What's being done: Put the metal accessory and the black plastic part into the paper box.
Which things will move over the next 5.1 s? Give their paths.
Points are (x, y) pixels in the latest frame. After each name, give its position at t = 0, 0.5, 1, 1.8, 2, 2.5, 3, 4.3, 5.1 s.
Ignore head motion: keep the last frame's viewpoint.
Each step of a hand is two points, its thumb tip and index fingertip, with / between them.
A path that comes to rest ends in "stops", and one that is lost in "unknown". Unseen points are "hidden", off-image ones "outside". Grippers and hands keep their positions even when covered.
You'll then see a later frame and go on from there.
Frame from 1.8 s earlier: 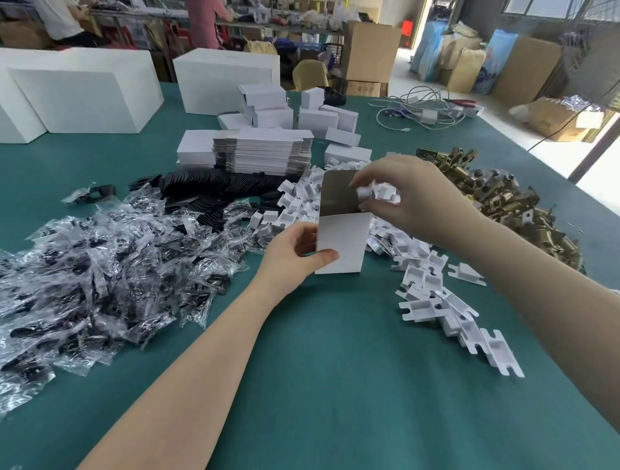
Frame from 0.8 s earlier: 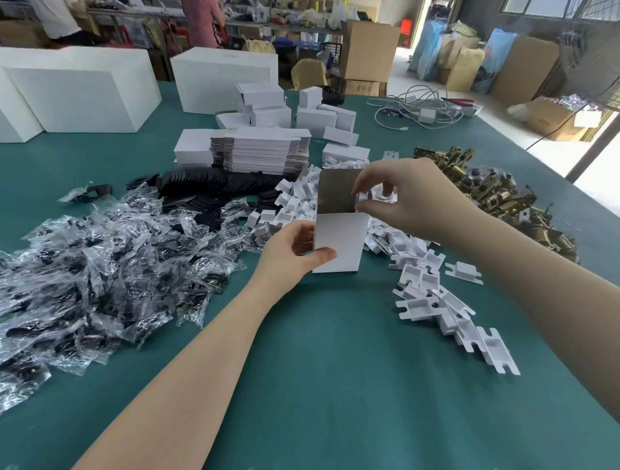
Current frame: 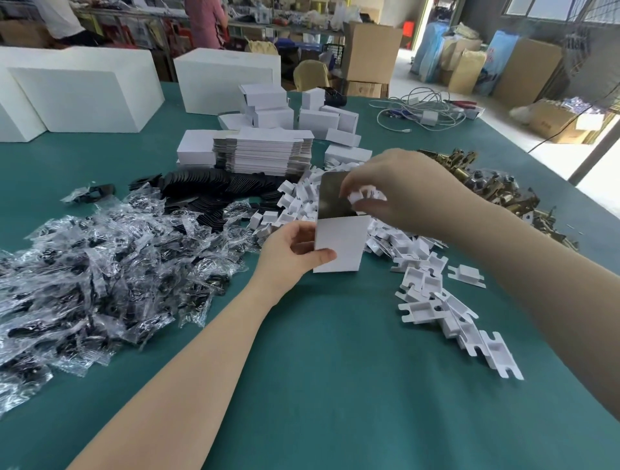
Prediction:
white paper box: (341, 235) (344, 238) (340, 220) (330, 216) (336, 218) (338, 225) stops
left hand: (331, 255)/(321, 231) (337, 259)/(326, 235) (330, 245)/(311, 227) (327, 247)/(307, 229) (329, 248)/(311, 230) (333, 248)/(319, 227) (335, 251)/(329, 223) (208, 202)/(210, 197) (231, 181)/(233, 183)
right hand: (352, 199)/(339, 195) (361, 208)/(348, 204) (375, 226)/(373, 220) (383, 208)/(384, 202) (371, 211)/(370, 204) (359, 221)/(357, 196) (338, 242)/(349, 222) stops

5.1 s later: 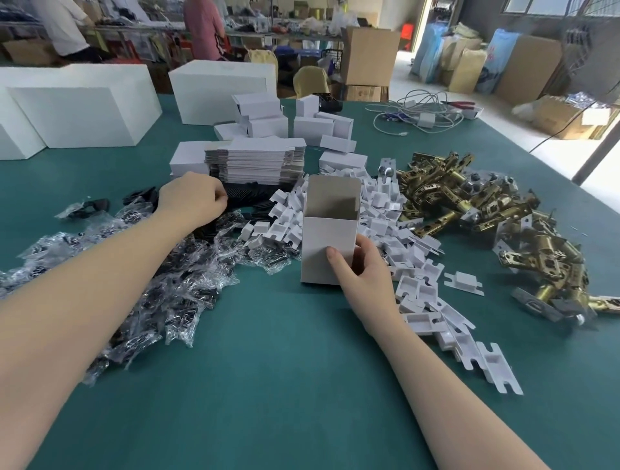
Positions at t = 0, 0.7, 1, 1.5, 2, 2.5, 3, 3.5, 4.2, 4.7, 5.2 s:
flat black plate: hidden hidden hidden (210, 187) (214, 185) (218, 184) (223, 183) (267, 168) (342, 208) (348, 210) hidden
left hand: (222, 192)/(224, 194) (248, 214)/(249, 210) (234, 181)/(232, 186) (199, 181)/(199, 178) (232, 216)/(238, 194) (226, 231)/(236, 203) (215, 165)/(223, 156) (270, 171)/(276, 153) (343, 202)/(354, 200) (343, 206)/(357, 205) (347, 214)/(341, 224)

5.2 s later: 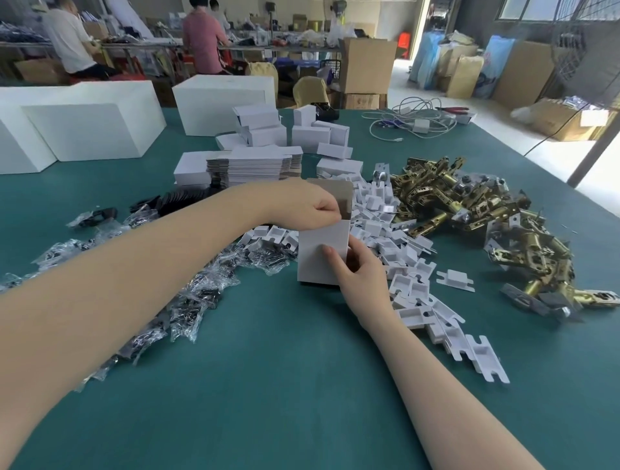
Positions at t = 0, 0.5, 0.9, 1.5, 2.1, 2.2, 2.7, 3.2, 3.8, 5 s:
small clear bag of screws: hidden hidden hidden (237, 181) (333, 214) hidden hidden hidden hidden hidden
left hand: (340, 215)/(335, 226) (318, 257)/(311, 228) (241, 261)/(233, 231) (230, 157)/(230, 159) (326, 212)/(334, 205) (330, 209)/(335, 213) (325, 211)/(325, 209) (313, 219)/(314, 221) (292, 231)/(298, 206) (312, 224)/(315, 207)
right hand: (326, 245)/(326, 238) (323, 252)/(324, 231) (321, 252)/(320, 230) (322, 251)/(322, 231) (322, 250)/(322, 233) (322, 251)/(322, 233) (321, 250)/(322, 234) (320, 252)/(324, 234) (336, 238)/(338, 209) (341, 225)/(339, 212)

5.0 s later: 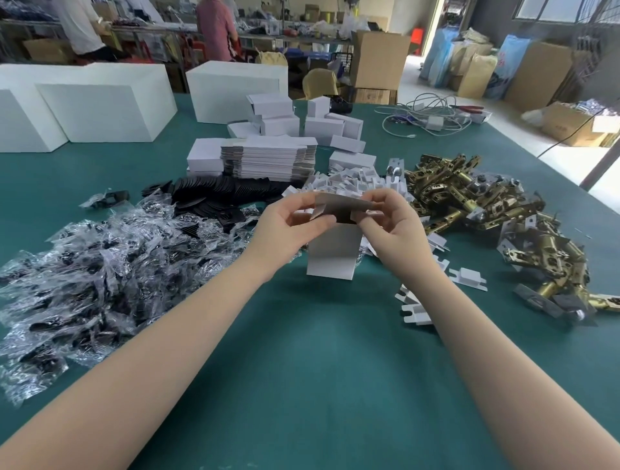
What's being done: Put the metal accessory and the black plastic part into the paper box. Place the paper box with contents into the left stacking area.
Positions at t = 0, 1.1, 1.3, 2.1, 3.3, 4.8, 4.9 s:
white paper box: (334, 242) (334, 246) (334, 244) (333, 246) (284, 146) (205, 140) (205, 140)
left hand: (329, 215)/(333, 198) (325, 223)/(330, 210) (324, 213)/(328, 202) (323, 223)/(329, 215) (260, 127)/(260, 130) (287, 157)/(278, 154) (278, 147)/(272, 150)
right hand: (358, 218)/(358, 204) (350, 227)/(350, 217) (349, 213)/(355, 206) (350, 225)/(354, 220) (345, 262)/(376, 218) (335, 263)/(342, 237) (334, 263)/(341, 237)

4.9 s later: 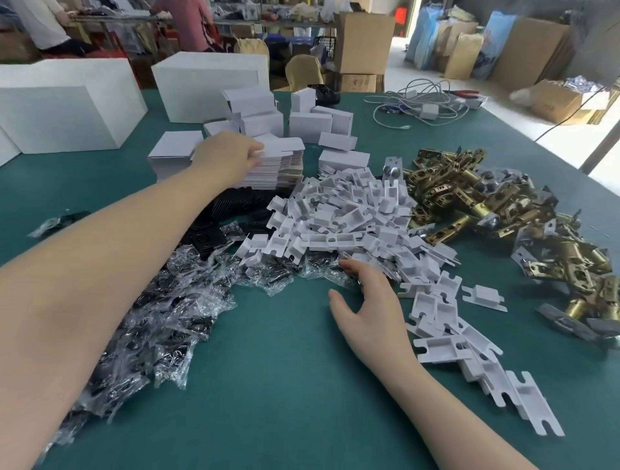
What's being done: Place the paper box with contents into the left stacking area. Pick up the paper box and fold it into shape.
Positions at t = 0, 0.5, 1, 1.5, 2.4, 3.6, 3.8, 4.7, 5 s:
white paper box blank: (274, 145) (293, 71) (331, 259) (331, 250) (322, 237) (322, 241) (322, 243) (330, 245) (339, 247)
left hand: (259, 152)/(253, 155) (246, 52)/(259, 69) (295, 241)/(311, 249) (306, 261)/(309, 236) (320, 273)/(273, 225) (328, 284)/(304, 237) (328, 297)/(302, 235) (325, 288)/(319, 248) (322, 295)/(315, 231)
right hand: (332, 291)/(338, 259) (336, 285)/(342, 258) (376, 264)/(357, 257) (362, 274)/(371, 241) (365, 279)/(390, 243) (344, 282)/(368, 260) (348, 279)/(368, 254) (360, 283)/(369, 245) (378, 283)/(377, 247)

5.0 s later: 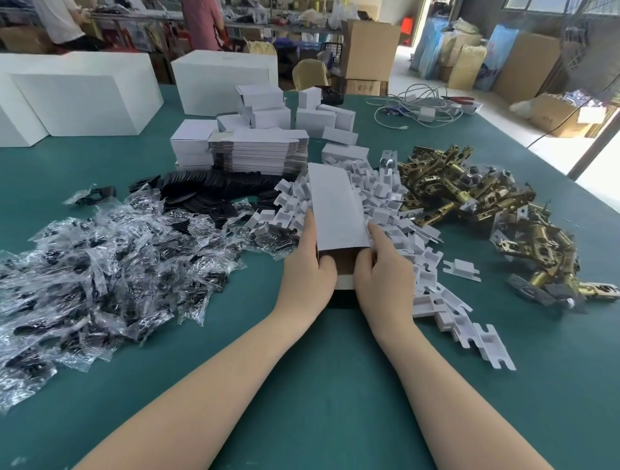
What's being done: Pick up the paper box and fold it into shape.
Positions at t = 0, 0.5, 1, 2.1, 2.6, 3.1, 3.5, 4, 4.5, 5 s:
white paper box blank: (337, 218) (345, 203) (310, 226) (332, 234) (327, 233) (341, 242) (357, 231) (345, 228) (347, 239) (343, 238)
left hand: (321, 258)/(317, 203) (347, 231)/(324, 196) (305, 213)/(336, 219) (330, 239)/(337, 231) (314, 213)/(312, 210) (327, 234)/(324, 225) (334, 227)/(304, 194) (312, 224)/(334, 208) (328, 240)/(330, 220) (327, 237)/(330, 222)
right hand: (369, 250)/(369, 221) (371, 253)/(366, 214) (352, 259)/(337, 217) (348, 236)/(363, 224) (348, 238)/(335, 222) (366, 229)/(366, 260) (387, 220)/(370, 243) (371, 226)/(367, 209) (366, 243)/(360, 225) (370, 231)/(372, 218)

